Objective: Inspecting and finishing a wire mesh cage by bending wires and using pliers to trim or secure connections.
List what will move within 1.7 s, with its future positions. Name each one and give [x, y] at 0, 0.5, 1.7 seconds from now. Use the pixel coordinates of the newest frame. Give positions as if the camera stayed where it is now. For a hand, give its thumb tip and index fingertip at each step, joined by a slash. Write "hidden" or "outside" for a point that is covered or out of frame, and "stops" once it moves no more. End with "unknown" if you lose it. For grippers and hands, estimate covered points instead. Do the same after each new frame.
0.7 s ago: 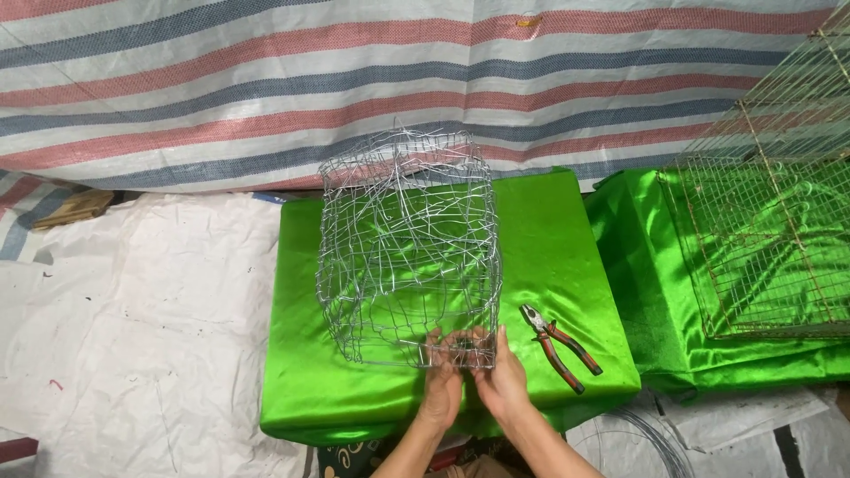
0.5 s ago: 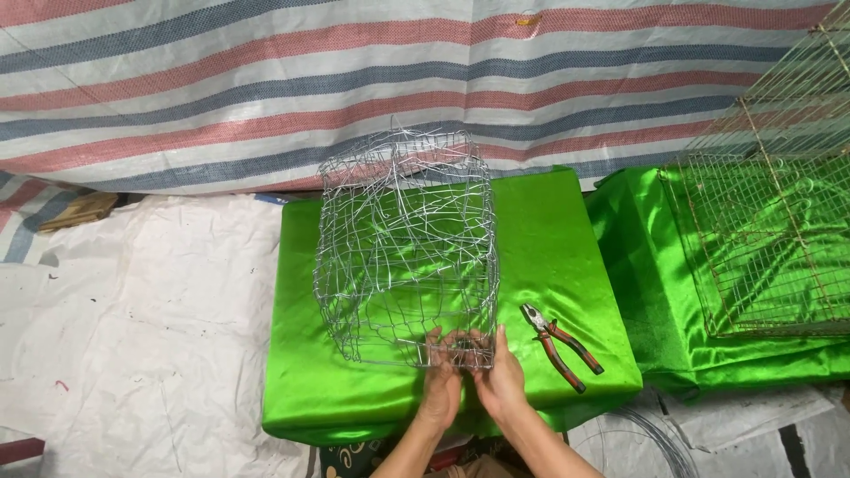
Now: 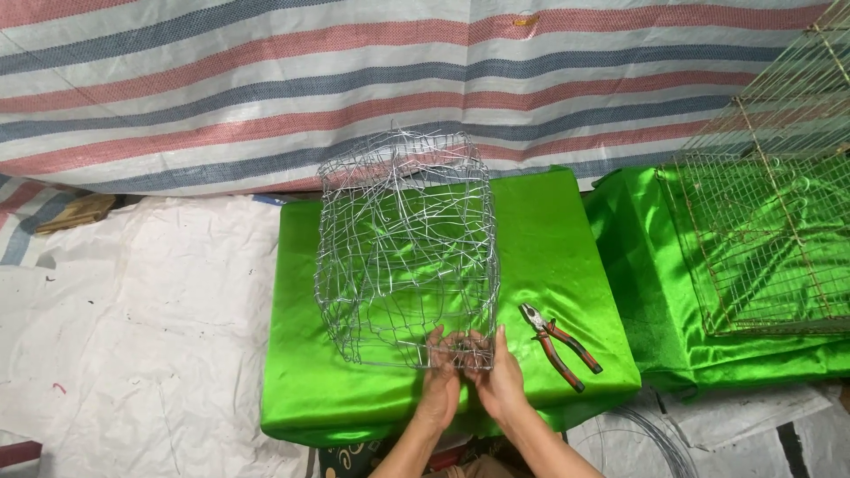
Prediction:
right hand: [505, 329]/[467, 332] [502, 325]/[468, 333] [503, 337]/[488, 344]

